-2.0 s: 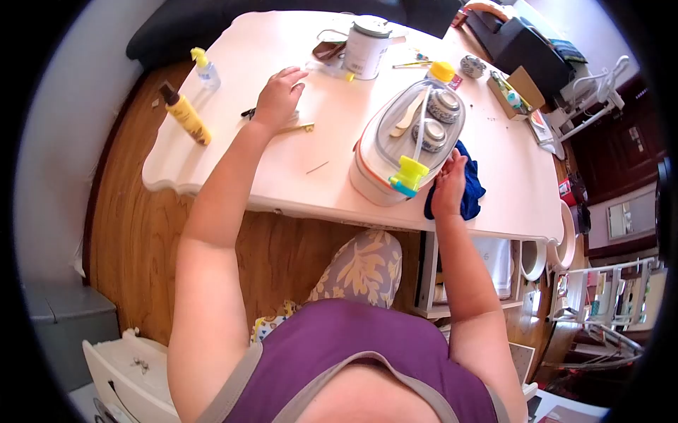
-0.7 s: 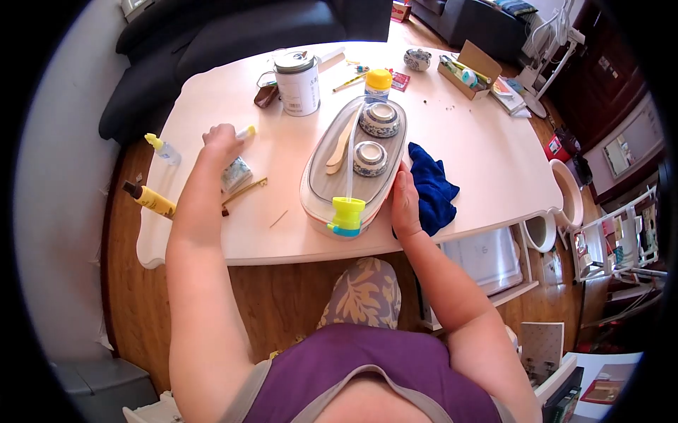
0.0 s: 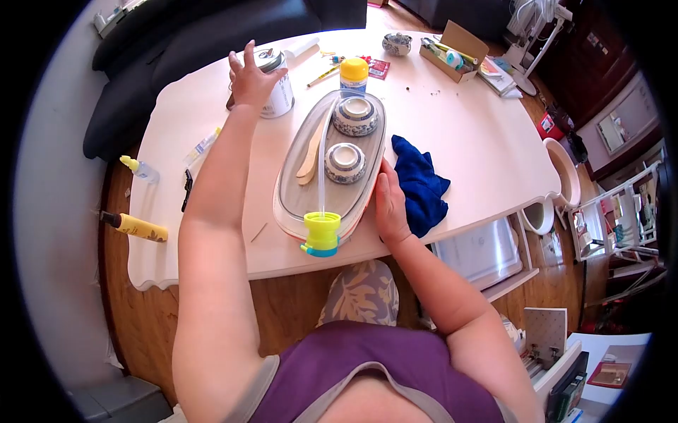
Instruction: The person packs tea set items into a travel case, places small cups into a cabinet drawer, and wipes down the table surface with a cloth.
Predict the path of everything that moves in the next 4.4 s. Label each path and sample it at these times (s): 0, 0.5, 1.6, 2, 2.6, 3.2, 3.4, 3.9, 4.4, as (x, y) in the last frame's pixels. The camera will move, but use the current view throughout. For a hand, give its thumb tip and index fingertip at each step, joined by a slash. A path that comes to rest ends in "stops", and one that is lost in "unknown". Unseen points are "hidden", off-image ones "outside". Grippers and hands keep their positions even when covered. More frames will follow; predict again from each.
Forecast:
white tin can with metal lid: (274, 87) (262, 77) (478, 196) (514, 298) (571, 406) outside outside outside outside
white and orange travel case: (323, 188) (322, 188) (370, 225) stops
left hand: (286, 71)/(250, 42) (271, 71)/(239, 50) (503, 258)/(522, 104) (528, 355)/(568, 255) (565, 398)/(591, 357) (521, 297)/(517, 285) (516, 297)/(511, 287) (518, 305)/(512, 293) (498, 302)/(494, 291)
right hand: (381, 176)/(380, 155) (381, 176)/(382, 156) (512, 353)/(611, 223) (517, 396)/(574, 343) outside/(584, 419) outside outside outside outside

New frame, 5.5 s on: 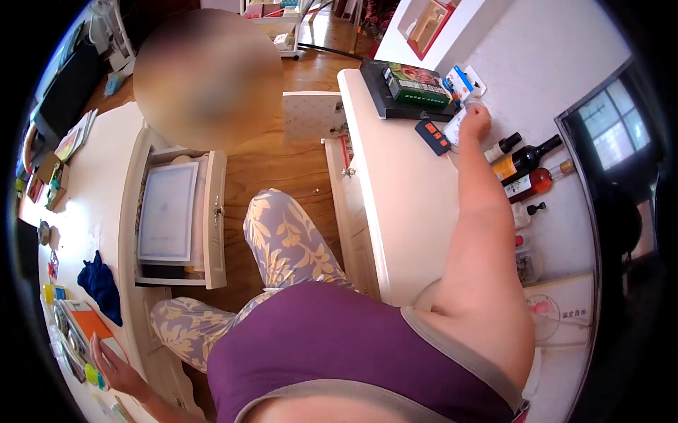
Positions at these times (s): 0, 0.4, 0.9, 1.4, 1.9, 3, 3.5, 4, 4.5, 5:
green tube: hidden hidden (68, 366) (68, 366) (68, 366) (71, 347) (73, 377) hidden hidden hidden
brown leather pouch with cord: (77, 375) (77, 375) (77, 375) (77, 375) (77, 375) (77, 375) (99, 392) stops
white and orange travel case: (91, 333) (91, 333) (91, 333) (96, 349) (101, 347) stops
left hand: (101, 346)/(93, 336) (100, 344)/(82, 356) (110, 376)/(104, 405) (110, 353)/(103, 391) (110, 403)/(107, 403) (74, 348)/(72, 354) unknown
right hand: (472, 105)/(473, 108) (482, 104)/(485, 107) (456, 60)/(459, 57) (173, 120)/(169, 112) (95, 290)/(91, 289) (90, 299)/(85, 288) (90, 298)/(86, 287) unknown

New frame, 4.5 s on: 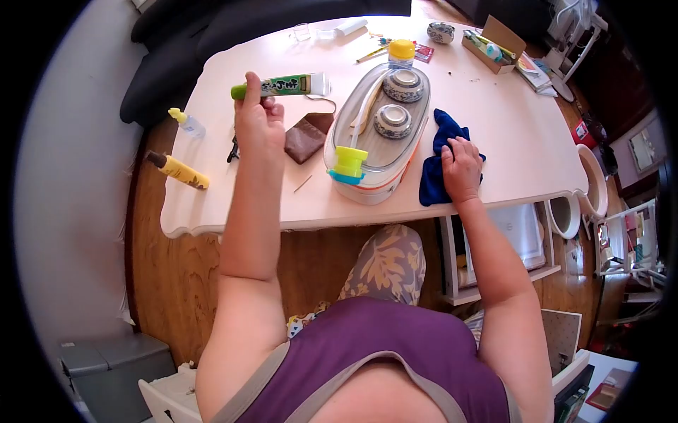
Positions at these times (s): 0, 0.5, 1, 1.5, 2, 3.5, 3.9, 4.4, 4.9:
green tube: (282, 86) (278, 92) (274, 101) (265, 106) (258, 156) hidden hidden hidden hidden
clear oval tray with cups, tongs and straw lid: (380, 117) (380, 117) (380, 117) (380, 117) (380, 117) (381, 122) (370, 112) (293, 114) (277, 147)
left hand: (248, 75)/(251, 82) (246, 115)/(260, 112) (240, 124)/(259, 114) (233, 128)/(249, 122) (260, 126)/(258, 126) (347, 127)/(346, 132) (330, 114)/(335, 125) (261, 120)/(270, 123) (252, 156)/(259, 157)

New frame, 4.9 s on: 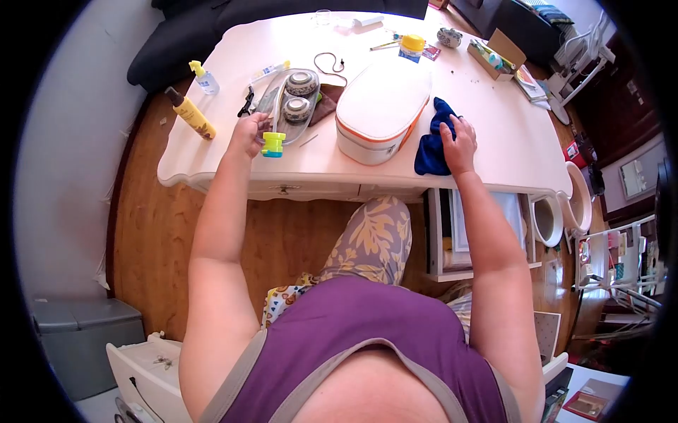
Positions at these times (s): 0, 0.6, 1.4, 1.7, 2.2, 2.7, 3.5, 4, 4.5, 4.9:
clear oval tray with cups, tongs and straw lid: (288, 108) (265, 104) stops
white and orange travel case: (382, 109) (378, 111) (395, 119) (394, 123) (405, 127) (407, 130) (403, 125) (406, 124) (399, 126) (407, 125)
left hand: (262, 114)/(269, 116) (245, 112)/(251, 112) (236, 122)/(231, 108) (377, 163)/(367, 140) (379, 164)/(365, 127) (395, 148)/(390, 118) (414, 157)/(417, 127) (413, 155)/(415, 126) (348, 124)/(349, 111) (414, 133)/(418, 121)
right hand: (442, 125)/(452, 115) (404, 132)/(419, 111) (400, 170)/(395, 138) (386, 156)/(414, 118) (499, 119)/(473, 111) unknown

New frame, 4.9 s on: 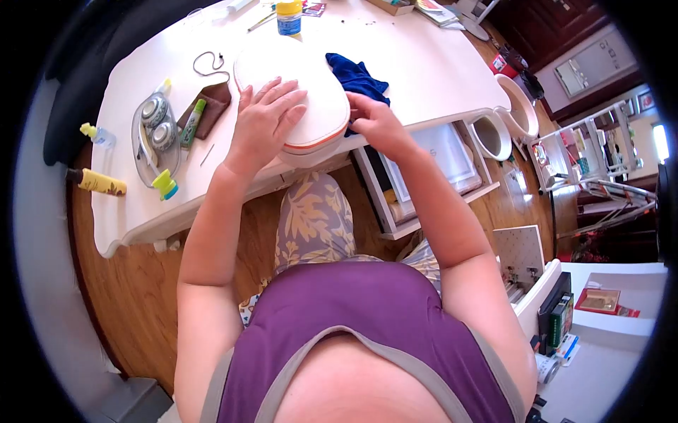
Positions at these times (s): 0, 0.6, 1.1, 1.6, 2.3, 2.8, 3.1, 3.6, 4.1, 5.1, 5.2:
clear oval tray with cups, tongs and straw lid: (156, 139) (156, 139) (156, 139) (156, 139) (156, 139) (156, 139) (156, 139) (156, 139) (156, 139) (250, 76) (269, 75)
white and orange travel case: (293, 97) (291, 99) (281, 97) (279, 96) (287, 89) (288, 88) (285, 94) (282, 88) (281, 96) (291, 113) (288, 118)
left hand: (297, 106)/(300, 90) (294, 104)/(300, 93) (286, 167)/(275, 153) (297, 158)/(281, 153) (285, 161)/(282, 153) (242, 121)/(241, 120) (224, 78)/(225, 75) (243, 54)/(247, 47) (129, 135)/(119, 137) (209, 86)/(205, 81) (234, 84)/(224, 79)
right hand: (350, 114)/(338, 93) (311, 168)/(315, 168) (291, 177)/(287, 167) (257, 130)/(274, 83) (262, 128)/(276, 83) (264, 130)/(275, 85) unknown

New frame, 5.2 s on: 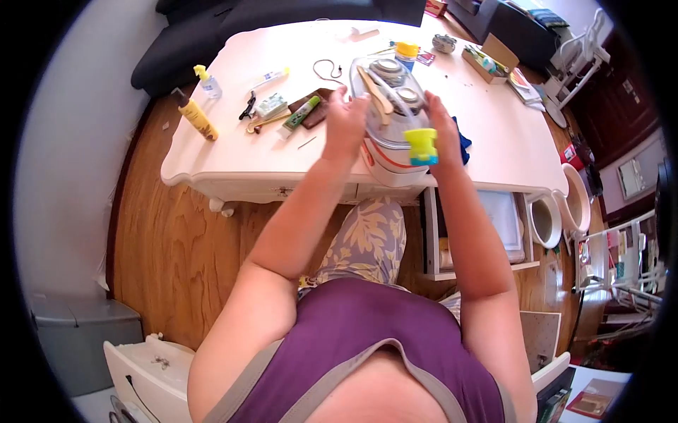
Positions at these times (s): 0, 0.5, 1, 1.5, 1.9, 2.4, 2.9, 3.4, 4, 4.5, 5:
slim clear bottle with yellow cap: (270, 78) (270, 78) (270, 78) (270, 78) (275, 73) (231, 67) stops
green tube: (300, 115) (300, 115) (300, 115) (300, 115) (300, 115) (300, 115) (300, 115) (299, 109) (264, 78) stops
brown leather pouch with cord: (315, 108) (315, 108) (315, 108) (315, 108) (315, 108) (315, 108) (315, 108) (315, 108) (315, 108) (291, 88) (245, 83)
clear oval tray with cups, tongs and straw lid: (389, 98) (393, 115) stops
white and orange travel case: (394, 137) (390, 139) (386, 132) stops
small tissue packet: (271, 106) (271, 106) (271, 106) (271, 106) (271, 106) (271, 106) (271, 106) (271, 106) (264, 86) (252, 83) hidden
left hand: (364, 93)/(352, 87) (368, 113)/(352, 108) (273, 123)/(261, 96) (277, 90)/(275, 78) (270, 74)/(273, 66) (238, 72)/(227, 69) (240, 79)/(228, 76) (291, 124)/(293, 102) (265, 94)/(259, 80) (285, 85)/(285, 73) (277, 100)/(280, 101)
right hand: (436, 95)/(423, 92) (430, 120)/(430, 104) (436, 118)/(426, 109) stops

